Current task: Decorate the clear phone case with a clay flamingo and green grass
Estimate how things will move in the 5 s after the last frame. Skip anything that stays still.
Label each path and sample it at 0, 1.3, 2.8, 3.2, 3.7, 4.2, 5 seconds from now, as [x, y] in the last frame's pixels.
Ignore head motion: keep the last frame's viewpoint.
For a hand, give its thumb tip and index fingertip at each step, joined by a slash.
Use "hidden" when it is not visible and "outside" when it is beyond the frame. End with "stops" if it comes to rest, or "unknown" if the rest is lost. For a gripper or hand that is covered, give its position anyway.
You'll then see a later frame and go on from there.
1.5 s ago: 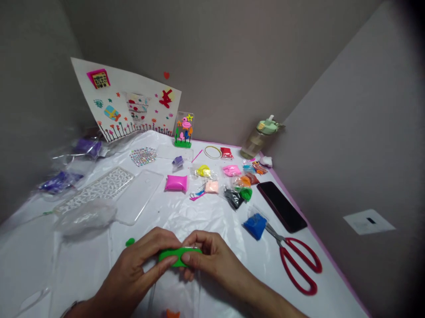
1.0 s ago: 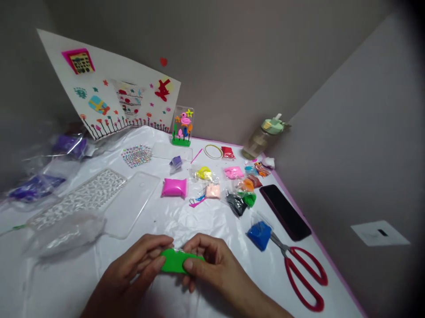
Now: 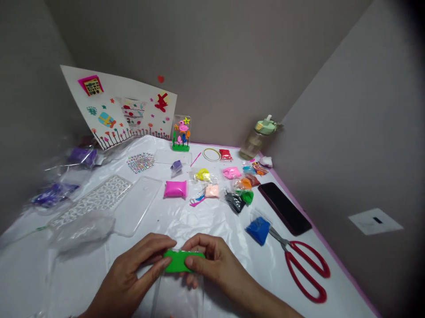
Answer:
clear phone case with green and pink clay: [178, 288] [178, 292] [176, 300] [180, 292] [177, 293] [173, 293] [168, 293]
left hand: [169, 259]/[179, 252] [170, 262]/[181, 255] [177, 260]/[170, 270] [178, 267]/[177, 252] [181, 267]/[177, 248] [181, 270]/[178, 246] [181, 265]/[176, 241]
right hand: [181, 261]/[182, 257] [181, 267]/[181, 260] [180, 280]/[175, 271] [180, 266]/[179, 259] [181, 278]/[177, 255] [181, 276]/[180, 250] [181, 265]/[180, 248]

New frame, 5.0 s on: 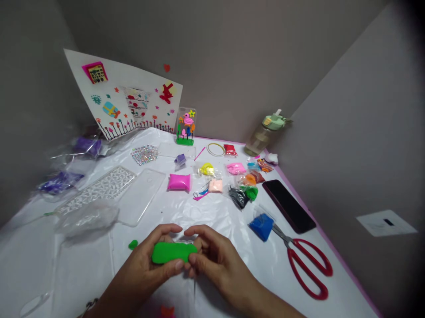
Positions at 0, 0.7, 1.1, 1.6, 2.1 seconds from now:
clear phone case with green and pink clay: [171, 282] [180, 280] [181, 285] [187, 284] [188, 281]
left hand: [185, 256]/[179, 233] [181, 247]/[177, 230] [186, 256]/[181, 233] [184, 258]/[181, 233] [180, 250]/[180, 232]
right hand: [185, 256]/[184, 240] [184, 264]/[184, 235] [183, 267]/[180, 241] [185, 266]/[183, 236] [186, 259]/[185, 234]

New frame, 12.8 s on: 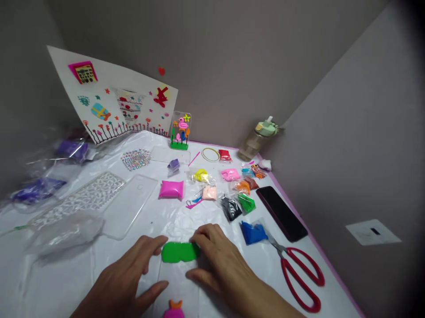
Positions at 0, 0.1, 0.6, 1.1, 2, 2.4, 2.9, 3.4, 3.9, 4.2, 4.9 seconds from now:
clear phone case with green and pink clay: [178, 281] [177, 282] [174, 294] [174, 303] [161, 293] [162, 298] [157, 297] [156, 298] [158, 299] [160, 301] [160, 284]
left hand: [158, 274]/[166, 244] [159, 274]/[165, 241] [162, 292]/[169, 245] unknown
right hand: [189, 276]/[189, 253] [189, 277]/[189, 254] outside/[183, 267] outside/[183, 280] [176, 291]/[183, 277] [171, 286]/[183, 286] [168, 286]/[178, 294] [164, 290]/[179, 290] [164, 286]/[182, 289] [166, 294]/[185, 286] [168, 284]/[177, 278]

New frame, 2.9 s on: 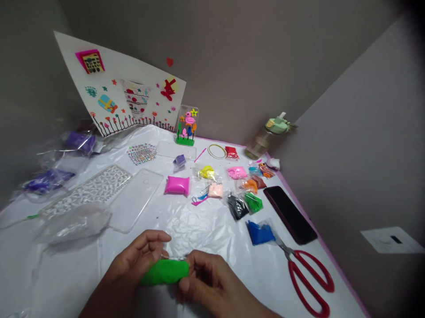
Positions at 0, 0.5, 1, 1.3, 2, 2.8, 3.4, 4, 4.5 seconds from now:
clear phone case with green and pink clay: [163, 292] [162, 293] [164, 295] [165, 297] [166, 280] [164, 284] [164, 284] [161, 292] [159, 300]
left hand: [161, 244]/[163, 241] [161, 242]/[163, 239] [163, 244]/[165, 242] [164, 243]/[166, 241] [163, 235]/[163, 229] [171, 248]/[164, 229] [172, 247]/[165, 228] [169, 254]/[167, 228] [172, 268]/[173, 231]
right hand: [175, 283]/[184, 291] [171, 288]/[185, 288] [171, 284]/[189, 286] [172, 291]/[191, 284] [175, 282]/[183, 276] [175, 275]/[179, 275] [175, 272]/[178, 274] [172, 288]/[175, 283] [168, 300]/[173, 295]

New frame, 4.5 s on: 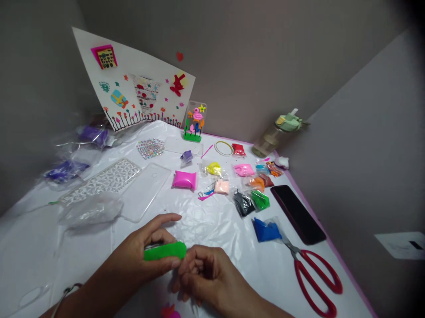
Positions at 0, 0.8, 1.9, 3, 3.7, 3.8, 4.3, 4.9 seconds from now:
clear phone case with green and pink clay: [168, 285] [168, 290] [168, 291] [177, 264] [179, 258] stops
left hand: [181, 257]/[180, 223] [181, 254]/[183, 227] [178, 256]/[185, 227] [178, 239]/[174, 242] [172, 234]/[167, 241] [172, 234]/[166, 240] [169, 220]/[169, 232] [171, 222]/[167, 232]
right hand: [177, 285]/[181, 282] [170, 293]/[180, 289] [174, 291]/[181, 290] [187, 252]/[191, 256] [189, 249]/[194, 252] [190, 247]/[195, 252] [192, 247]/[196, 250] [190, 250]/[195, 253]

